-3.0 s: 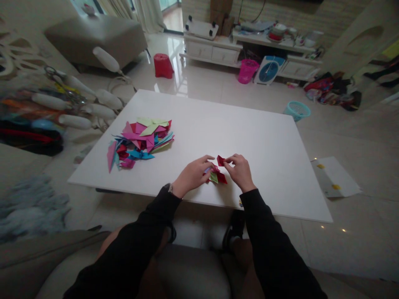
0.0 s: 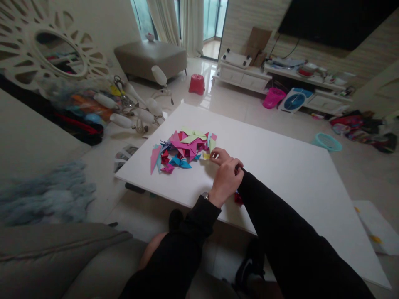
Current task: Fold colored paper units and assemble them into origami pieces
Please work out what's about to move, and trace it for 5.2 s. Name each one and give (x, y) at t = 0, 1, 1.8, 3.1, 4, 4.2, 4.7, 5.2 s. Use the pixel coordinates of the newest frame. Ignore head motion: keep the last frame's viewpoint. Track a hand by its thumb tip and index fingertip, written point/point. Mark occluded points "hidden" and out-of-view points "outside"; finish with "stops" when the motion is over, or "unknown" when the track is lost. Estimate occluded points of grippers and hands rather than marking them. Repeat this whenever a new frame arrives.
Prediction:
yellow origami boat: (206, 156) (269, 184) (266, 184) (260, 192) stops
blue foil origami boat: hidden hidden hidden (200, 158) (262, 180) (264, 183) (262, 185) (257, 184)
left hand: (239, 169)/(243, 169) (269, 187)/(265, 179) (256, 182)/(253, 177) (208, 167)/(206, 163) (257, 189)/(255, 190) (256, 191)/(258, 191) (256, 190)/(259, 188) (254, 188)/(257, 185)
right hand: (211, 158)/(212, 159) (271, 192)/(270, 193) (268, 183)/(266, 186) (273, 188)/(271, 189) (273, 181)/(270, 183) (271, 181)/(266, 177) (264, 185)/(262, 183) (261, 186)/(259, 184)

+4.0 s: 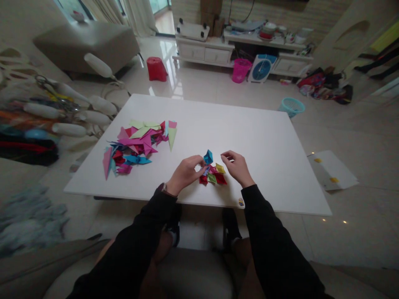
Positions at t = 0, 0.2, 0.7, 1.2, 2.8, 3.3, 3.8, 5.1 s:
blue foil origami boat: (208, 158) (210, 160) (208, 163) (205, 163) (196, 170) stops
red foil origami boat: (118, 157) (118, 157) (118, 157) (118, 157) (118, 157) (117, 156) (101, 147) (186, 164)
left hand: (206, 168)/(204, 169) (205, 169)/(206, 169) (205, 169)/(207, 166) (205, 167)/(207, 164) (159, 151)/(156, 148) (125, 156)/(116, 155) (114, 143)/(109, 145) (187, 168)/(186, 166)
right hand: (222, 156)/(221, 158) (217, 156)/(215, 153) (210, 162)/(211, 160) (209, 163)/(208, 162) (218, 163)/(215, 163) (222, 162)/(219, 162) (223, 162)/(221, 162) (221, 165)/(219, 165)

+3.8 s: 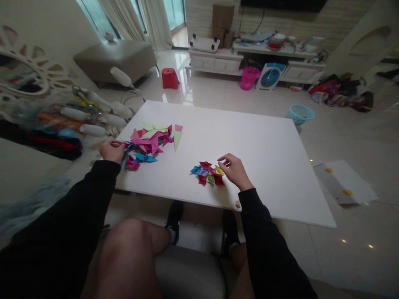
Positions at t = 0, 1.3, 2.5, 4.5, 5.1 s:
red foil origami boat: (116, 145) (187, 164) (191, 176) stops
left hand: (126, 142)/(123, 143) (188, 168)/(187, 166) (191, 181)/(193, 181) (151, 155)/(146, 155) (173, 157)/(175, 146)
right hand: (220, 163)/(217, 163) (218, 166)/(216, 166) (216, 167)/(214, 168) stops

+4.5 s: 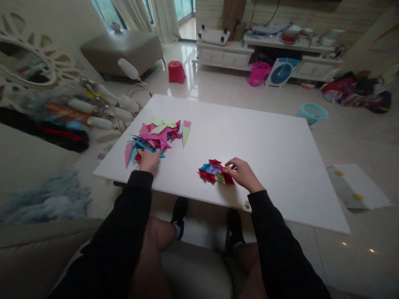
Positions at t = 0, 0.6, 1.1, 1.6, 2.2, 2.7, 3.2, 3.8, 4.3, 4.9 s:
blue foil origami boat: hidden (182, 132) (219, 188) (216, 183) (218, 180) (214, 180) stops
magenta paper pinwheel: (156, 137) (156, 137) (156, 137) (156, 137) (156, 137) (156, 137) (156, 137) (155, 130) (206, 152) (215, 163)
left hand: (161, 150)/(155, 150) (184, 153)/(186, 142) (209, 203)/(215, 197) (211, 199)/(214, 194) (214, 191)/(215, 189) (183, 154)/(179, 149) unknown
right hand: (225, 167)/(225, 168) (226, 167)/(225, 168) (229, 168)/(228, 168) (229, 168)/(227, 168) (228, 168)/(227, 169) (227, 168)/(227, 169) (227, 168)/(226, 170) (225, 169)/(225, 170) (232, 151)/(226, 153) (223, 156)/(226, 154)

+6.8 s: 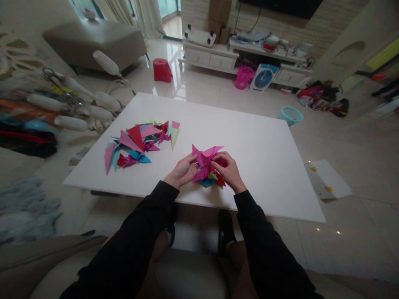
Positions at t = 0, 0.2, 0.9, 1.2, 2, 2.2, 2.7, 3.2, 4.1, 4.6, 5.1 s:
left hand: (199, 156)/(201, 153) (200, 156)/(201, 153) (206, 163)/(202, 153) (204, 162)/(197, 151) (203, 161)/(193, 149) (206, 161)/(194, 148) (206, 158)/(196, 148) (207, 158)/(198, 149) (209, 165)/(203, 150) (207, 162)/(200, 151) (208, 162)/(199, 149)
right hand: (211, 162)/(213, 163) (212, 164)/(212, 160) (211, 165)/(210, 163) (214, 163)/(209, 161) (214, 159)/(214, 163) (213, 160)/(213, 163) (213, 160)/(213, 164) (209, 164)/(206, 164) (211, 161)/(210, 161) (210, 160)/(209, 161) (211, 160)/(221, 153)

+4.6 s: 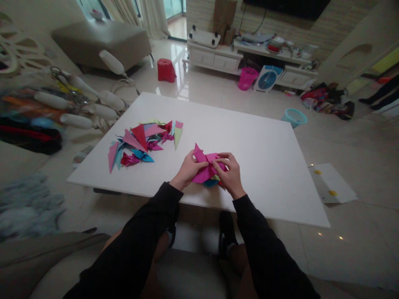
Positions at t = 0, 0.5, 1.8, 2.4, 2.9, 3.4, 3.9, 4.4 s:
left hand: (210, 163)/(204, 152) (212, 163)/(203, 149) (212, 166)/(204, 151) (213, 168)/(211, 166) (212, 171)/(212, 167) (212, 166)/(208, 167) (214, 166)/(209, 168) (214, 167)/(206, 170)
right hand: (214, 161)/(213, 162) (215, 161)/(225, 155) (212, 167)/(213, 166) (212, 166)/(214, 168) stops

